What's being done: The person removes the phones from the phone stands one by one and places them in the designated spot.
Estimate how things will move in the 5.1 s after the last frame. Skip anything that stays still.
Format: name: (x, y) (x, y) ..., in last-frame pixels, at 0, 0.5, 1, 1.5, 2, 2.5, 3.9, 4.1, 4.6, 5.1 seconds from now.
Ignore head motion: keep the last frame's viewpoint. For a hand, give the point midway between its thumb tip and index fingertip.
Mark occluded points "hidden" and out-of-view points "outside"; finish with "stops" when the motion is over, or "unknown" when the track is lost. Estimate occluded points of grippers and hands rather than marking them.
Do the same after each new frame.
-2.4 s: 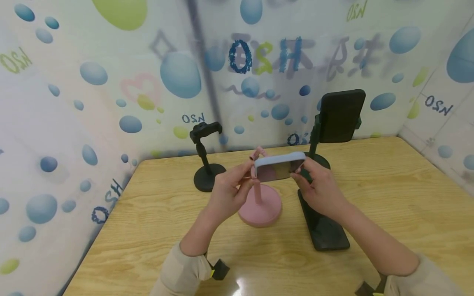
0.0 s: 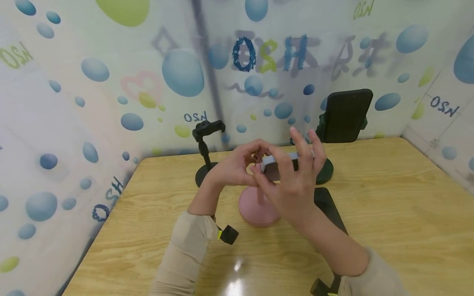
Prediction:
phone in light blue case: (281, 168) (280, 167) (279, 167) (279, 167) (283, 168) (280, 171) (279, 176) (279, 176) (277, 178) (277, 185)
left hand: (266, 168) (265, 170) (264, 170) (263, 171) (266, 171) (265, 170) (268, 168) (269, 168) (270, 162) (268, 158)
right hand: (260, 156) (261, 155) (260, 156) (261, 156) (263, 159) (262, 163) (260, 169) (261, 170) (259, 174) (258, 180)

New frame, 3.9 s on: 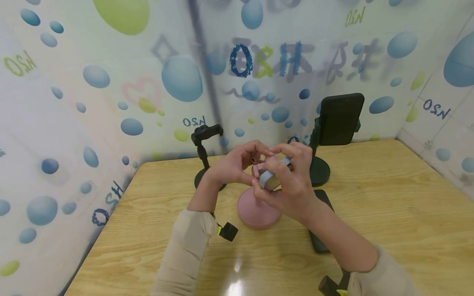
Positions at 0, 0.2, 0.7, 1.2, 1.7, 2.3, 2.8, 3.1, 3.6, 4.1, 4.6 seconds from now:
phone in light blue case: (274, 177) (273, 177) (272, 179) (272, 185) (280, 185) (294, 182) (311, 192) (339, 210) (364, 218) stops
pink phone stand: (258, 197) (257, 196) (257, 196) (257, 196) (258, 196) (257, 190) (257, 174) (255, 168) (254, 160) stops
left hand: (264, 169) (265, 170) (266, 164) (265, 160) (266, 160) (267, 156) (264, 142) (260, 138) (257, 131) stops
right hand: (256, 170) (256, 171) (255, 175) (254, 181) (262, 181) (276, 175) (295, 175) (312, 183) (333, 190) (337, 193) (336, 195)

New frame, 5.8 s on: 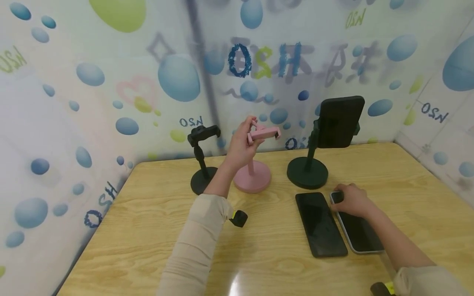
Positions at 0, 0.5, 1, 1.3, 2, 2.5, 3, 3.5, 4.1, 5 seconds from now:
phone in black case: (339, 123) (339, 123) (339, 123) (339, 123) (339, 123) (339, 123) (339, 123) (339, 123) (340, 126) (333, 134)
left hand: (258, 129) (258, 128) (258, 127) (258, 127) (258, 125) (249, 133) (272, 167) (307, 132) (318, 130) (312, 135)
right hand: (329, 200) (330, 201) (329, 202) (329, 202) (329, 201) (328, 198) (337, 166) (352, 126) (349, 129) (344, 137)

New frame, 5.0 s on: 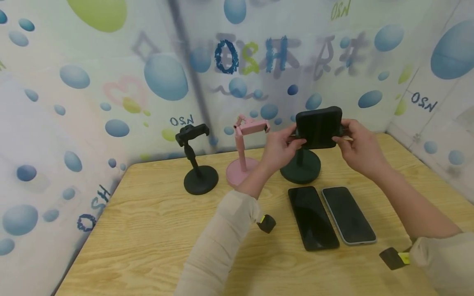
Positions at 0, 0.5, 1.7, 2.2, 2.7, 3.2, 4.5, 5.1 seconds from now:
dark green phone stand: (301, 152) (296, 153) (271, 177) (256, 189) (251, 194) stops
phone in black case: (319, 128) (316, 127) (289, 141) (270, 155) (263, 162) (265, 167) stops
left hand: (299, 130) (293, 130) (270, 148) (252, 164) (247, 172) (248, 176) (247, 180) (240, 168)
right hand: (331, 132) (329, 132) (302, 147) (285, 160) (277, 167) (279, 172) (281, 175) (279, 166)

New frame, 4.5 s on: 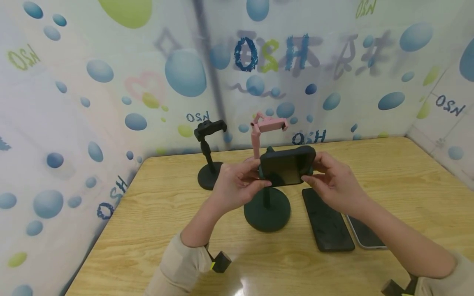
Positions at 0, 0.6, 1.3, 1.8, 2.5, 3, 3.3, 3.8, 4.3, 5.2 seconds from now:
phone in black case: (287, 166) (287, 166) (282, 165) (281, 163) (279, 162) (279, 167) (280, 169) stops
left hand: (266, 177) (260, 165) (272, 167) (269, 174) (268, 174) (272, 174) (273, 173) (273, 173) (274, 171) (279, 168)
right hand: (300, 174) (300, 164) (254, 156) (260, 153) (260, 152) (261, 164) (262, 163) (260, 166) stops

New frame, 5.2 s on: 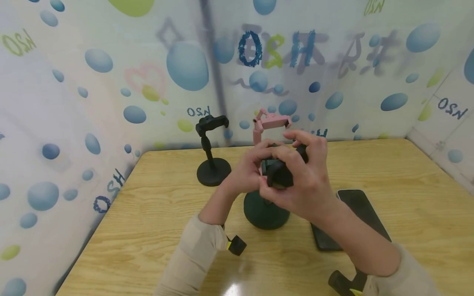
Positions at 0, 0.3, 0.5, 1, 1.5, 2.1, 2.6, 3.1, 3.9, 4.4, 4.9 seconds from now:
dark green phone stand: (266, 195) (265, 195) (266, 194) (268, 192) (273, 189) (295, 170) (307, 149) stops
phone in black case: (285, 169) (286, 170) (288, 172) (298, 177) (331, 191) (392, 207) (410, 222) (404, 225) stops
left hand: (283, 166) (281, 165) (282, 163) (282, 162) (290, 158) (316, 136) (330, 116) (328, 122) (327, 119) stops
right hand: (265, 163) (266, 165) (268, 165) (277, 168) (316, 169) (365, 178) (378, 192) (372, 197) stops

